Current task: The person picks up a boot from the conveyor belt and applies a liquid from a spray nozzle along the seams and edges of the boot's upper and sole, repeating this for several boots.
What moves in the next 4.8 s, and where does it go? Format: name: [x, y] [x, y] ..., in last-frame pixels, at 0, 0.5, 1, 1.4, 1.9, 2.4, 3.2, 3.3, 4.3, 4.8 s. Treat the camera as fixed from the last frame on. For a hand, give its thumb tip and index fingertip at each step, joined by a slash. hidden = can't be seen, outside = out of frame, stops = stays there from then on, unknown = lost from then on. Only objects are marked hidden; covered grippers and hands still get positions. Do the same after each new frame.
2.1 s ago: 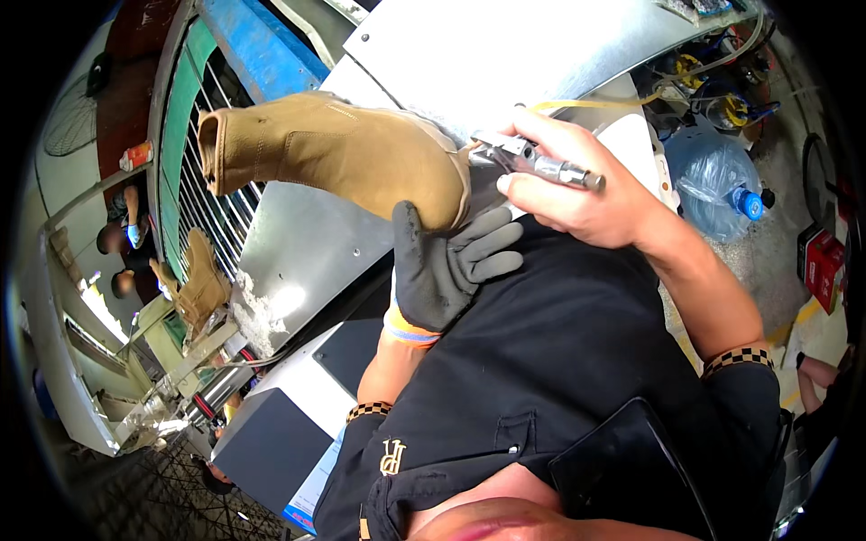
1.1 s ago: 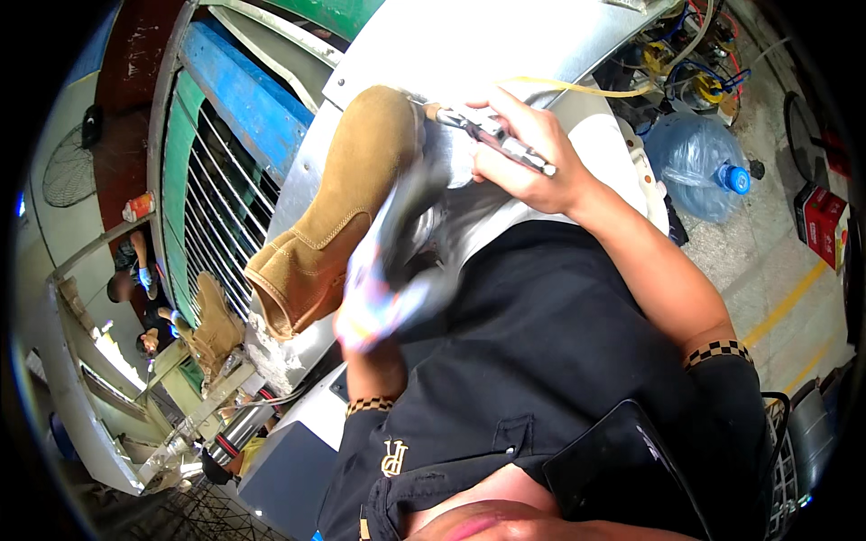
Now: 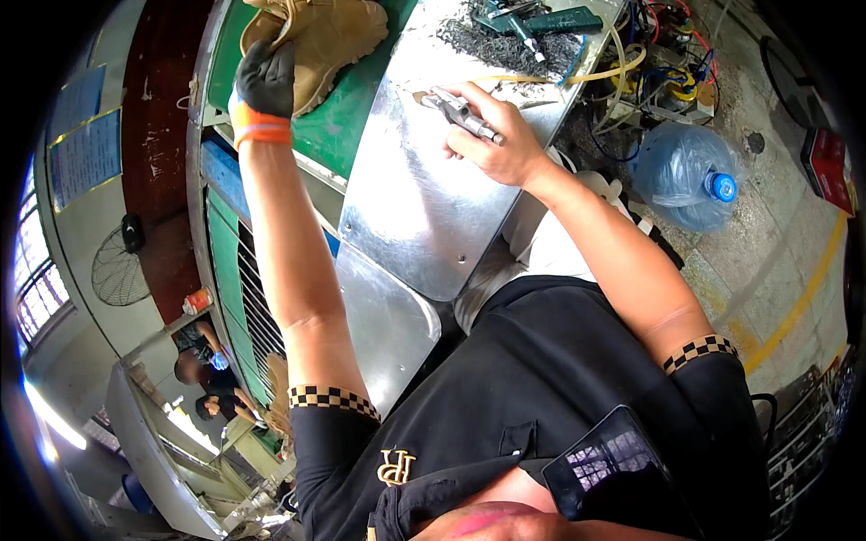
metal spray gun with yellow hose: [457, 112] [468, 102] [481, 110] [435, 113] [439, 128] [424, 119] [424, 117] [425, 119] [452, 101] [401, 166]
tan suede boot: [322, 38] [281, 124] [281, 124] [281, 124] hidden hidden hidden hidden hidden hidden
left hand: [285, 51]/[279, 47] [312, 210]/[293, 185] [381, 243]/[354, 226] [394, 262]/[366, 242] [410, 276]/[384, 255] [390, 264]/[371, 255] [386, 261]/[369, 253] [387, 262]/[369, 255] [387, 270]/[371, 261] [384, 270]/[362, 257]
right hand: [448, 136]/[433, 99] [453, 120]/[439, 90] [473, 121]/[453, 89] [459, 115]/[409, 96] [458, 129]/[419, 115] [444, 106]/[394, 105] [445, 106]/[399, 102] [445, 107]/[400, 102] [486, 111]/[425, 75] [429, 179]/[368, 146]

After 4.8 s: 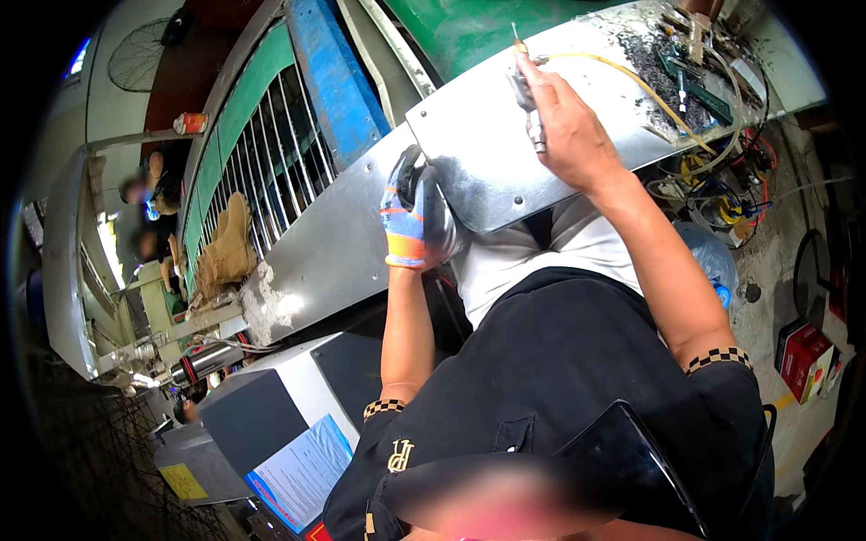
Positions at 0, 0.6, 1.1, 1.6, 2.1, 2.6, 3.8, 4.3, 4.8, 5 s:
metal spray gun with yellow hose: [528, 97] [474, 179] [473, 159] [662, 117] [504, 179] [485, 189] [524, 97] stops
left hand: [429, 176]/[414, 153] [445, 124]/[467, 125] [458, 121]/[467, 104] [490, 132]/[496, 117] [494, 144]/[510, 116] [472, 142]/[485, 123] [443, 88]/[377, 26] [481, 87]/[469, 52] [475, 93]/[461, 60] [420, 14]/outside
right hand: [537, 124]/[519, 62] [478, 196]/[452, 157] [479, 178]/[451, 130] [640, 120]/[653, 90] [503, 189]/[491, 142] [482, 203]/[463, 155] [542, 113]/[516, 76] stops

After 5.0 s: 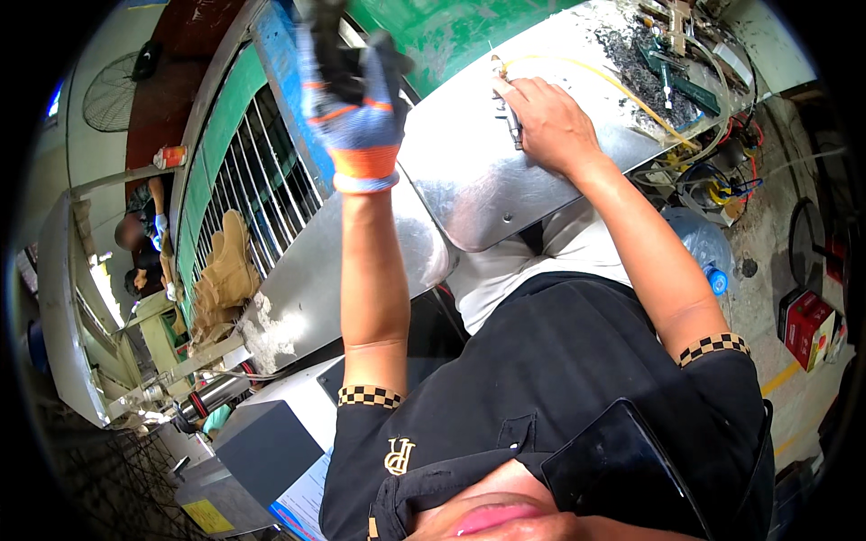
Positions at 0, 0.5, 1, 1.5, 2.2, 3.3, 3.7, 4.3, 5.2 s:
metal spray gun with yellow hose: [507, 104] [507, 103] [512, 105] [518, 100] [518, 98] [546, 177] [406, 200] [447, 200] [480, 208]
tan suede boot: [227, 266] [227, 266] [227, 266] [227, 266] [281, 231] [369, 272] [364, 232] [349, 216] [348, 235]
left hand: [388, 37]/outside [298, 49]/[150, 62] [411, 198]/[399, 171] [206, 267]/[189, 289] [286, 302]/[278, 300] [264, 301]/[215, 240] [278, 204]/[225, 156] [233, 187]/[236, 138] [256, 252]/[280, 216]
right hand: [525, 117]/[498, 83] [525, 119]/[498, 83] [537, 121]/[505, 87] [534, 114]/[504, 76] [527, 112]/[505, 74] [530, 198]/[515, 149] [383, 235]/[334, 183] [442, 217]/[406, 184] [469, 226]/[455, 198]

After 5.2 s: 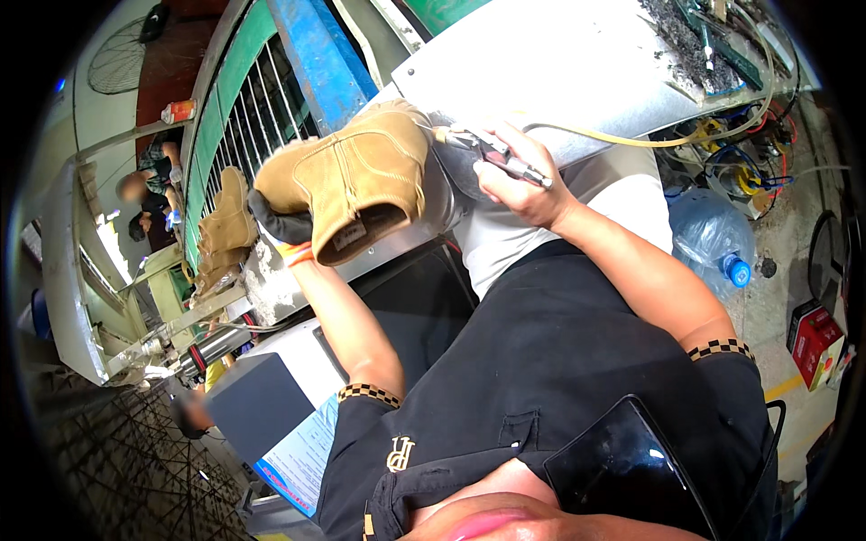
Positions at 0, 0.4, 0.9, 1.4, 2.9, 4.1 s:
metal spray gun with yellow hose: [492, 151] [443, 147] [445, 172] [487, 180] [538, 173] [617, 40]
tan suede boot: [349, 179] [343, 186] [368, 184] [374, 174] [392, 177] outside
left hand: [252, 197]/[279, 160] [307, 265]/[324, 242] [374, 272]/[416, 254] [392, 249]/[450, 234] [487, 126]/[549, 125] outside
right hand: [479, 170]/[465, 139] [432, 163]/[421, 130] [439, 186]/[424, 149] [477, 197]/[456, 168] [534, 177]/[521, 132] [601, 37]/[590, 9]

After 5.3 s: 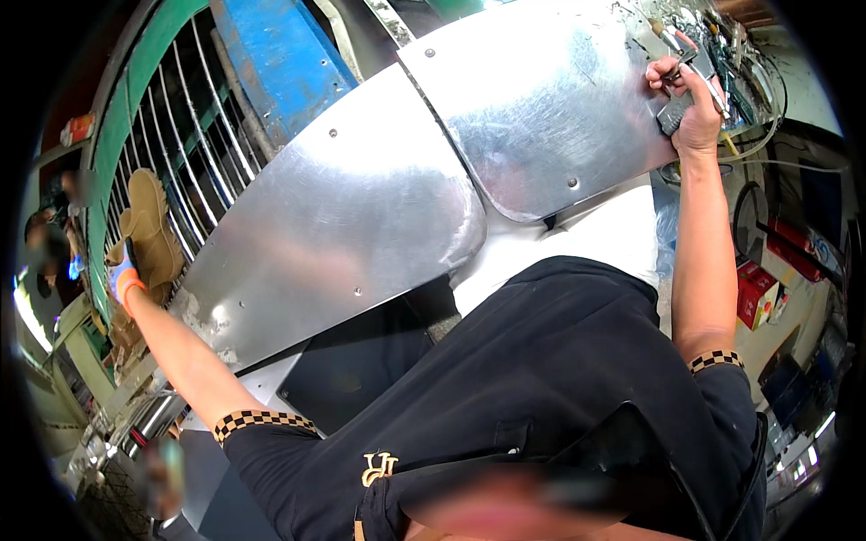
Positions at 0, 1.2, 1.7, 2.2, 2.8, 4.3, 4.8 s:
metal spray gun with yellow hose: [693, 74] [657, 54] [728, 126] [764, 206] [635, 121] [520, 167] [407, 80]
tan suede boot: [152, 233] [281, 267] [280, 286] [432, 159] [375, 139] [278, 197] [273, 185]
left hand: [124, 240]/[110, 261] [323, 276]/[261, 262] [202, 334]/[91, 321] unknown
right hand: [683, 68]/[667, 44] [643, 63]/[638, 43] [715, 117]/[716, 94] [751, 238]/[756, 145] [622, 155]/[582, 65] [513, 181]/[496, 138] [421, 102]/[378, 39]

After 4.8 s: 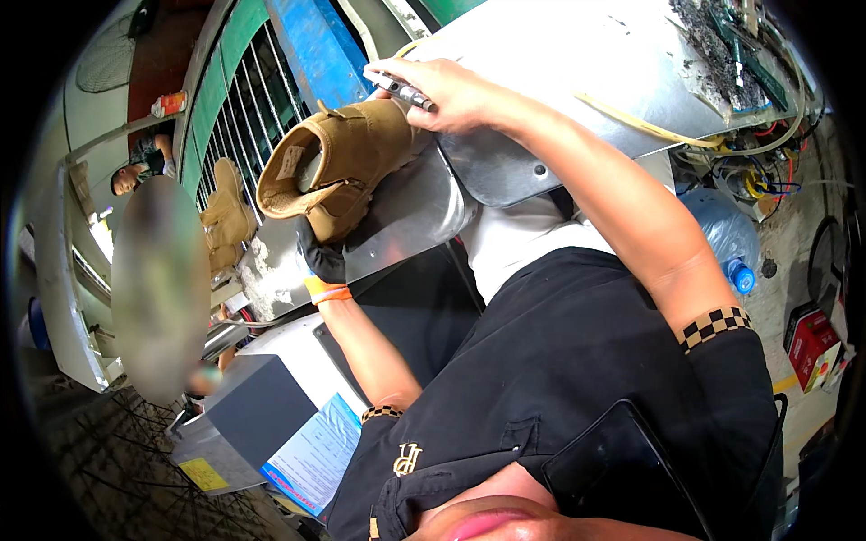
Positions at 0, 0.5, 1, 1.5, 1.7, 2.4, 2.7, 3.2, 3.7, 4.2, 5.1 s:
metal spray gun with yellow hose: [399, 89] [467, 126] [467, 126] [473, 164] [474, 170] [548, 187] [584, 185] [584, 201] [598, 199] [655, 49] [684, 43]
tan suede boot: [338, 162] [343, 160] [341, 159] [361, 177] [368, 171] [386, 157] [392, 166] [406, 185] [417, 182] [406, 207] hidden
left hand: [296, 221]/[308, 203] [299, 220]/[310, 203] [298, 217]/[316, 195] [352, 263]/[377, 244] [375, 267]/[415, 248] [423, 225]/[498, 211] [448, 201]/[539, 193] [475, 139]/[582, 164] [449, 268]/[446, 190] [303, 205]/[306, 186] [267, 104]/[258, 98]
right hand: [415, 105]/[370, 63] [446, 138]/[431, 102] [438, 138]/[419, 114] [459, 173]/[445, 132] [460, 180]/[445, 141] [527, 208]/[502, 181] [557, 210]/[534, 179] [566, 210]/[556, 156] [583, 215]/[573, 166] [644, 49]/[637, 15] [667, 41]/[654, 8]

